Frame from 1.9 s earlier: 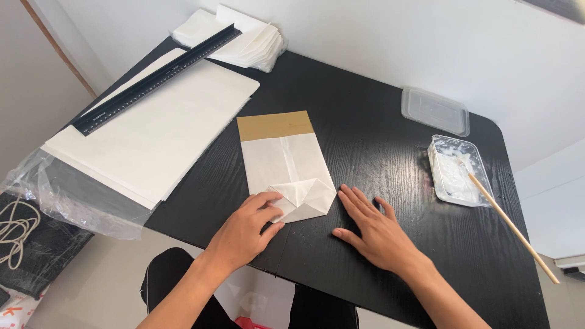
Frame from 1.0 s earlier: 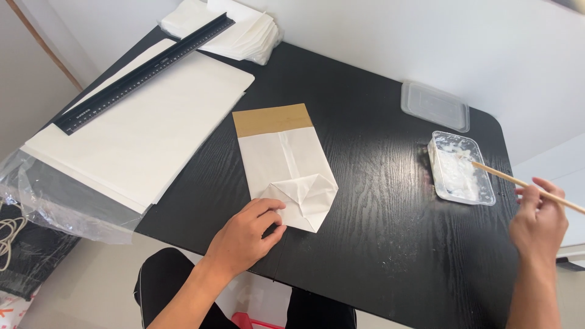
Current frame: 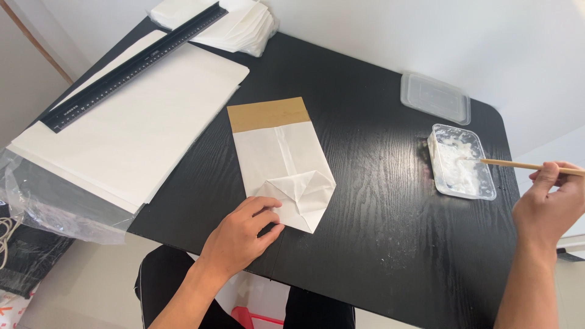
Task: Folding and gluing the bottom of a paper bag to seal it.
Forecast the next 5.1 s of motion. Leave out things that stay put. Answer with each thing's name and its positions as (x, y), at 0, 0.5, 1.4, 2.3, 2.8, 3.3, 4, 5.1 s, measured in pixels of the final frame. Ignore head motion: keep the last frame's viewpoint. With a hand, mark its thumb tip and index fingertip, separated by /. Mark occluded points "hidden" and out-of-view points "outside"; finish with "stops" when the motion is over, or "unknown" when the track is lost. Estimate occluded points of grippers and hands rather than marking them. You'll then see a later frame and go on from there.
wooden-handled glue brush: (534, 167) (533, 170) (532, 161) (425, 228) (421, 232) (420, 233) (416, 234) (412, 238)
right hand: (552, 164)/(547, 168) (560, 166)/(552, 171) outside/(568, 186) (441, 229)/(432, 227) (435, 231)/(428, 229) (432, 231)/(425, 230) (427, 232)/(422, 233) (423, 239)/(417, 240)

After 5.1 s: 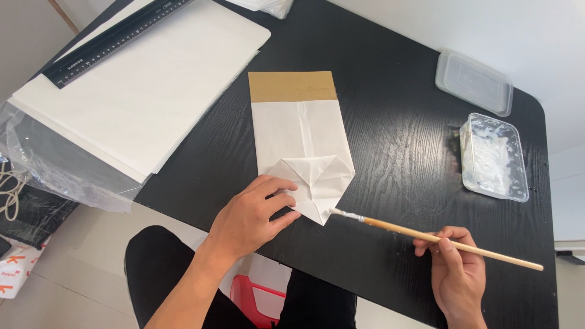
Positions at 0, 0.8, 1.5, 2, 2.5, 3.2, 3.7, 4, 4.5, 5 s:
wooden-handled glue brush: (436, 239) (444, 234) (470, 220) (463, 161) (434, 143) (470, 147) (432, 160) (425, 159) (423, 158) (405, 137)
white paper bag with brown band: (301, 144) (301, 143) (300, 143) (300, 147) (300, 143) (302, 136) (308, 139) (312, 138) stops
left hand: (296, 214)/(290, 209) (296, 214)/(288, 211) (294, 212)/(294, 203) (295, 210)/(293, 198) (293, 209)/(294, 190) (302, 214)/(298, 200) (301, 209)/(290, 194) (291, 201)/(285, 181) stops
right hand: (444, 239)/(437, 239) (455, 234)/(449, 235) (484, 221)/(471, 218) (462, 163)/(453, 154) (444, 142)/(431, 137) (479, 147)/(465, 138) (428, 157)/(417, 154) (432, 154)/(415, 154) (432, 154)/(415, 152) (408, 137)/(404, 132)

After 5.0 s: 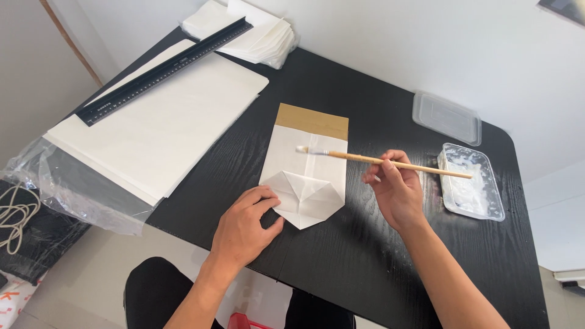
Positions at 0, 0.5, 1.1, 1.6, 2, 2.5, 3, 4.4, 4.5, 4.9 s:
wooden-handled glue brush: (384, 163) (372, 166) (385, 169) (375, 179) (375, 180) (376, 182) (383, 185) (430, 198) (436, 201) (449, 217)
left hand: (285, 219)/(277, 204) (279, 219)/(279, 200) (283, 217)/(271, 199) (285, 219)/(270, 199) (285, 218)/(271, 199) (285, 218)/(271, 199) (287, 219)/(270, 199) (294, 233)/(288, 210) (293, 233)/(292, 211) (294, 233)/(293, 213)
right hand: (386, 162)/(383, 158) (375, 163)/(371, 165) (381, 166)/(377, 165) (365, 178)/(360, 180) (362, 181)/(357, 182) (361, 186)/(356, 187) (366, 188)/(361, 188) (423, 195)/(410, 188) (431, 198)/(419, 194) (444, 213)/(435, 209)

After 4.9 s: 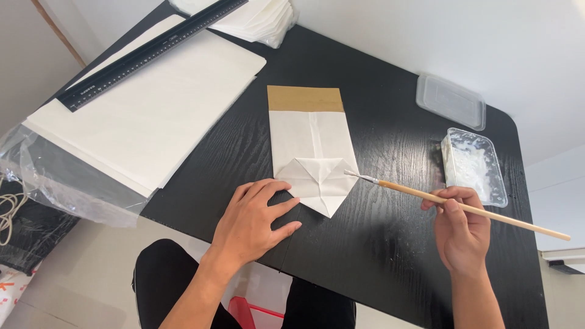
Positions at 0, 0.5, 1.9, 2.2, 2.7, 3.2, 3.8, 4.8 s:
wooden-handled glue brush: (456, 205) (459, 205) (405, 195) (408, 195) (417, 197) (447, 225) (428, 275) (422, 276)
left hand: (297, 222)/(296, 202) (298, 222)/(298, 203) (286, 208)/(296, 202) stops
right hand: (451, 200)/(442, 196) (455, 200)/(443, 195) (391, 195)/(389, 196) (393, 196)/(391, 197) (400, 198)/(398, 199) (437, 221)/(428, 218) (413, 268)/(412, 263) (408, 266)/(406, 262)

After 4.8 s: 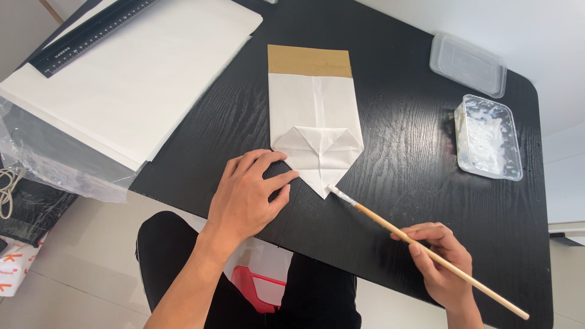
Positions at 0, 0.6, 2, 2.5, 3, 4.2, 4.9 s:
wooden-handled glue brush: (428, 252) (452, 237) (446, 250) (444, 256) (439, 253) (450, 251) (451, 250)
left hand: (285, 184)/(294, 175) (284, 184)/(295, 175) (286, 185)/(294, 175) (286, 185)/(294, 175) (286, 185)/(295, 176) (293, 193)/(303, 178) (294, 192)/(303, 178)
right hand: (413, 242)/(412, 238) (454, 233)/(442, 226) (415, 233)/(415, 231) (408, 236)/(409, 234) (407, 236)/(407, 234) (416, 229)/(418, 225) (412, 226)/(410, 225)

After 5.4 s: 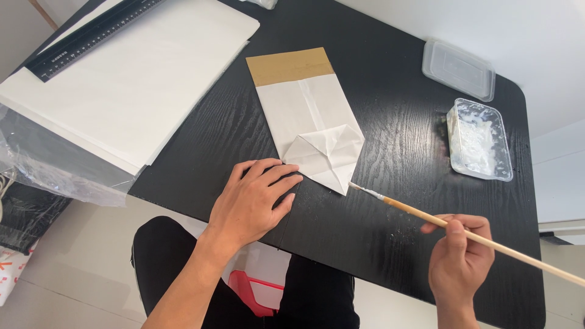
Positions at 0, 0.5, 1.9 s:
wooden-handled glue brush: (469, 235) (441, 181) (432, 214)
left hand: (292, 193)/(299, 179) (278, 183)/(289, 172) (278, 182)/(289, 172)
right hand: (455, 220)/(450, 224) (423, 179)/(414, 177) (383, 200)/(386, 203)

